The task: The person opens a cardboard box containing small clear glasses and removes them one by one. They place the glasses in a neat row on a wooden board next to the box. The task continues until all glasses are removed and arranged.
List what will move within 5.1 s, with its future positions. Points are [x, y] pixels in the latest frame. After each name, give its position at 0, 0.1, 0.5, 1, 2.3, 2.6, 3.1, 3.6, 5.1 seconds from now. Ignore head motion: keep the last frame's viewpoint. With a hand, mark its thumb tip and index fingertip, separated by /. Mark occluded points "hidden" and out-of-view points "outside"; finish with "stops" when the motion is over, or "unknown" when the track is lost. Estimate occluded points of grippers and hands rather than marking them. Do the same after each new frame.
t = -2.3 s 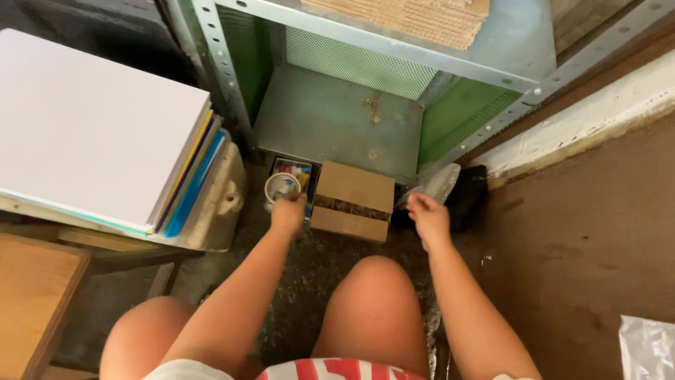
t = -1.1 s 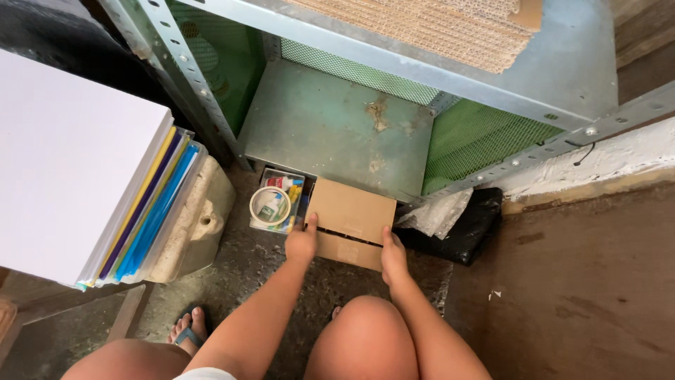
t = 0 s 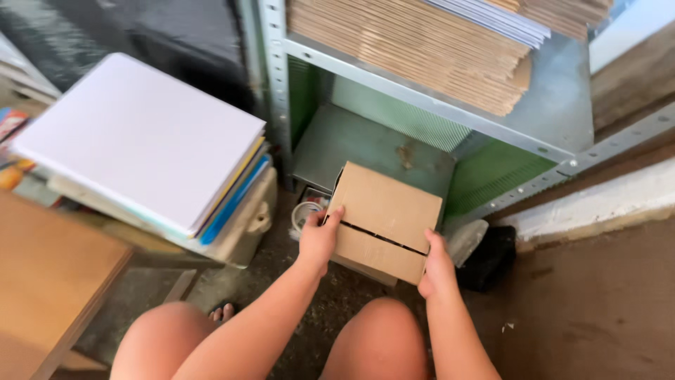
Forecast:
small cardboard box with dividers: [384, 222] [375, 217] [244, 169] [122, 141] [134, 128] [130, 129] [149, 126] [144, 130] [146, 134]
left hand: [343, 209]/[331, 216] [325, 205]/[315, 210] [176, 166]/[183, 176] [54, 141]/[72, 156] [75, 119]/[25, 106] [79, 130]/[22, 116] [84, 128]/[25, 115] [87, 134]/[14, 131] [72, 282]/[66, 275]
right hand: [421, 227]/[423, 227] [416, 226]/[418, 223] [292, 162]/[314, 159] [140, 116]/[181, 124] [172, 160]/[230, 113] [209, 91]/[217, 85] [245, 76]/[257, 68] [230, 104]/[236, 97] [392, 280]/[388, 264]

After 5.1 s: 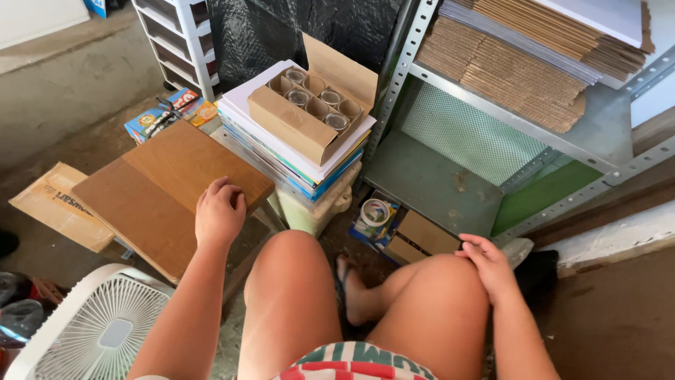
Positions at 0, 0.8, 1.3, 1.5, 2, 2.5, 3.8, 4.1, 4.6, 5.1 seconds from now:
clear shot glass: [314, 85] [314, 85] [314, 85] [314, 85] [314, 85] [314, 85] [314, 85] [315, 82] [298, 46] [187, 91]
left hand: [241, 196]/[237, 191] [194, 184]/[194, 180] [199, 182]/[201, 179] [199, 182]/[197, 180] [198, 184]/[199, 182] [213, 184]/[212, 181] [314, 96]/[303, 93] [315, 95]/[307, 85] [308, 58]/[289, 39] [193, 101]/[169, 84]
right hand: [464, 245]/[459, 236] [352, 204]/[349, 199] [363, 211]/[357, 207] [360, 210]/[354, 207] [360, 206]/[355, 205] [355, 202]/[352, 203] [321, 81]/[319, 85] [325, 80]/[325, 91] [313, 40]/[309, 53] [210, 99]/[193, 87]

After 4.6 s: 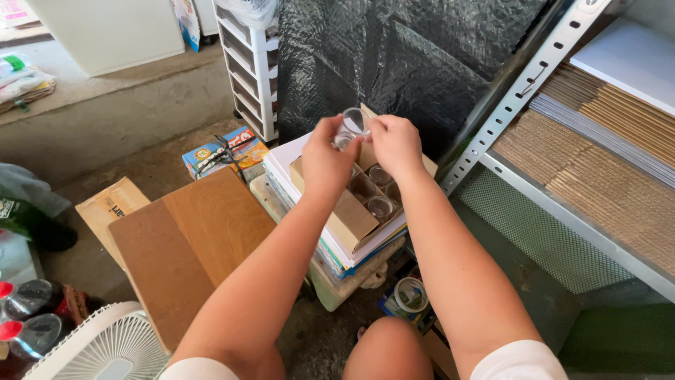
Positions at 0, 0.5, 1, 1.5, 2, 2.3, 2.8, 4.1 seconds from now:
clear shot glass: [351, 127] [225, 159] [214, 166] [221, 167] stops
left hand: [360, 140]/[343, 118] [227, 171]/[207, 151] [219, 176]/[200, 160] [221, 177]/[208, 159] [214, 185]/[195, 172] [217, 172]/[198, 163] [328, 182]/[325, 171] [400, 214]/[387, 199]
right hand: [370, 122]/[363, 134] [245, 171]/[232, 154] [229, 179]/[223, 159] [236, 181]/[232, 159] [247, 190]/[250, 172] [251, 181]/[251, 164] [372, 172]/[372, 161] [399, 211]/[403, 187]

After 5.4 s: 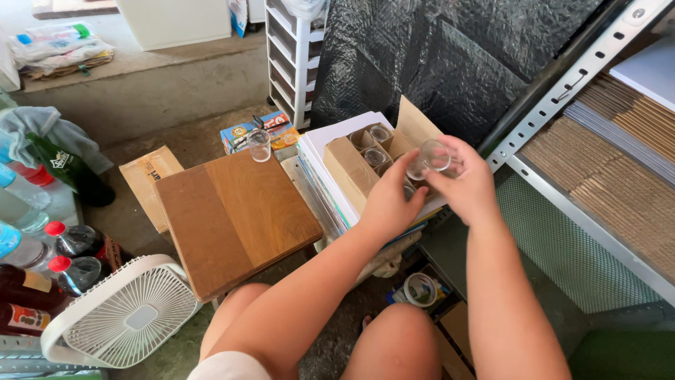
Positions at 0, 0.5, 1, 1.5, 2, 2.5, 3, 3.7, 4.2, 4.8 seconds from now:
clear shot glass: [430, 159] [297, 175] [234, 169] [237, 155] stops
left hand: [424, 190]/[416, 150] [297, 200]/[275, 170] [236, 188]/[216, 164] [236, 173]/[219, 147] [238, 172]/[220, 146] [238, 174]/[218, 144] [241, 178]/[220, 158] [390, 166]/[394, 159] [404, 169]/[398, 164] [398, 176]/[398, 163]
right hand: [424, 174]/[440, 139] [293, 191]/[316, 172] [236, 183]/[246, 165] [245, 175]/[248, 149] [245, 176]/[249, 148] [246, 179]/[250, 153] [247, 185]/[245, 170] [392, 165]/[393, 157] [408, 165]/[412, 152] [406, 169]/[405, 151]

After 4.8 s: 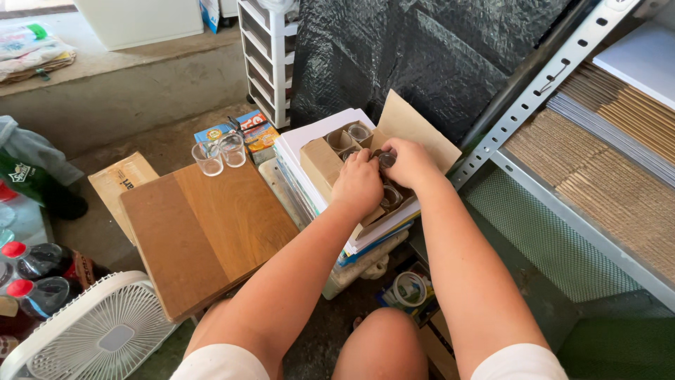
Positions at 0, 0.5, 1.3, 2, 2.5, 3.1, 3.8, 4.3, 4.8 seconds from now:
clear shot glass: [385, 158] [404, 140] [274, 175] [185, 184] [175, 173] [178, 168] stops
left hand: [376, 178]/[375, 164] [376, 159]/[376, 139] [270, 191]/[244, 163] [180, 205]/[162, 179] [169, 190]/[147, 167] [180, 188]/[151, 162] [181, 189]/[148, 171] [244, 170]/[245, 163] [349, 145]/[349, 141]
right hand: [384, 170]/[382, 151] [395, 151]/[403, 116] [267, 194]/[291, 173] [189, 204]/[199, 180] [183, 190]/[190, 170] [183, 190]/[190, 168] [192, 197]/[198, 177] [246, 173]/[242, 165] [349, 145]/[351, 138]

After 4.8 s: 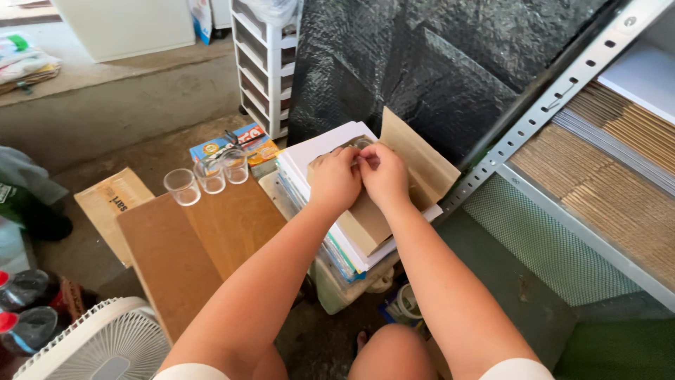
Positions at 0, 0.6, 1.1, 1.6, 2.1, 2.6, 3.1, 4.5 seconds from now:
clear shot glass: [362, 148] [360, 147] [361, 146] [361, 144] [361, 138] [364, 133] [333, 126] [140, 206]
left hand: [359, 162]/[358, 157] [365, 156]/[356, 144] [365, 158]/[354, 144] [362, 158]/[351, 142] [363, 158]/[350, 140] [362, 158]/[350, 137] [307, 129]/[312, 123] [151, 216]/[119, 198]
right hand: [359, 162]/[360, 154] [366, 153]/[360, 140] [363, 158]/[362, 141] [364, 152]/[371, 137] [364, 141]/[358, 126] [369, 136]/[359, 120] [341, 146]/[347, 110] [151, 240]/[159, 205]

